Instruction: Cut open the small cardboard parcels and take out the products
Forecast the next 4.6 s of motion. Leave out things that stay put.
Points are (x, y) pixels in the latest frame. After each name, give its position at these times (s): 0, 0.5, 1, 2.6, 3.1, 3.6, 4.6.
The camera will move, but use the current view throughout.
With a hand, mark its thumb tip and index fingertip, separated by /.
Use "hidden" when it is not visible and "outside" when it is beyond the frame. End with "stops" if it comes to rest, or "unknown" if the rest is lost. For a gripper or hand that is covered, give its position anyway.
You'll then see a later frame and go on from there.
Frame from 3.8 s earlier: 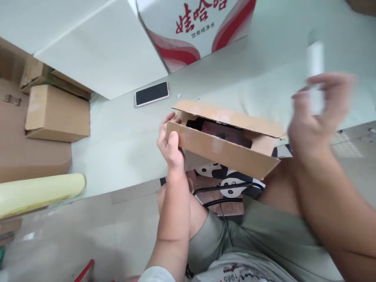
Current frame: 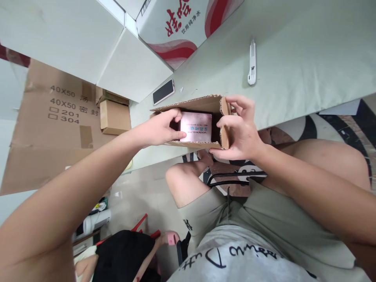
small brown cardboard parcel: (197, 123) (194, 122) (196, 124) (194, 88) (197, 84) (207, 97) (211, 86)
pink product box: (196, 128) (186, 122) (193, 116) (124, 2) outside outside (129, 56)
left hand: (186, 135)/(176, 124) (193, 127)/(181, 124) (188, 125)/(177, 104) (97, 2)/(121, 8) (146, 70)/(161, 71) (164, 98)/(170, 101) (157, 116)/(158, 103)
right hand: (206, 152)/(210, 126) (207, 150)/(208, 124) (203, 153)/(213, 118) outside/(116, 5) outside outside unknown

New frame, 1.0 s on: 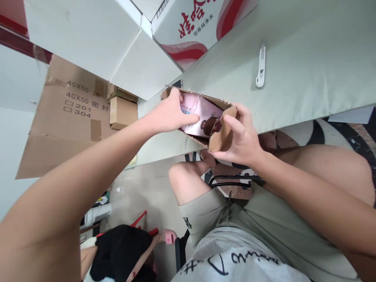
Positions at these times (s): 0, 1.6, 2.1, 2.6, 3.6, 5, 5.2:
small brown cardboard parcel: (203, 121) (203, 87) (206, 84) (215, 97) (220, 86) outside outside
pink product box: (200, 114) (144, 6) outside outside (146, 55) hidden hidden
left hand: (195, 122)/(186, 102) (121, 6)/(141, 12) (159, 68)/(173, 70) (174, 95)/(178, 99) (166, 113)/(168, 101) (176, 109)/(174, 93) (157, 117)/(155, 103)
right hand: (208, 151)/(220, 116) outside/(137, 9) outside outside unknown

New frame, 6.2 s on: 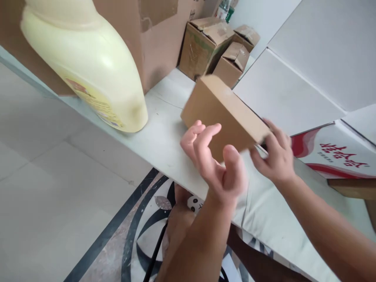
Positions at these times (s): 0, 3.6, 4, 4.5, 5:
long brown cardboard parcel: (224, 118) (351, 252) (360, 256) (355, 261) (344, 245)
left hand: (231, 150)/(223, 128) (369, 222)/(332, 203) (372, 222)/(361, 232) outside/(363, 235) outside/(355, 235)

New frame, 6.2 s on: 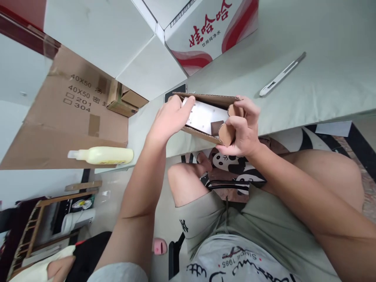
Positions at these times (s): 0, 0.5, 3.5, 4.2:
long brown cardboard parcel: (209, 119) (213, 115) (185, 100) (185, 100)
white Super Meal box: (204, 118) (201, 107) (160, 130) outside
left hand: (192, 96)/(183, 112) (196, 106)/(183, 98) (95, 137)/(113, 112) (129, 43)/(140, 38)
right hand: (211, 151)/(220, 122) (210, 146)/(222, 123) (175, 148)/(180, 126) outside

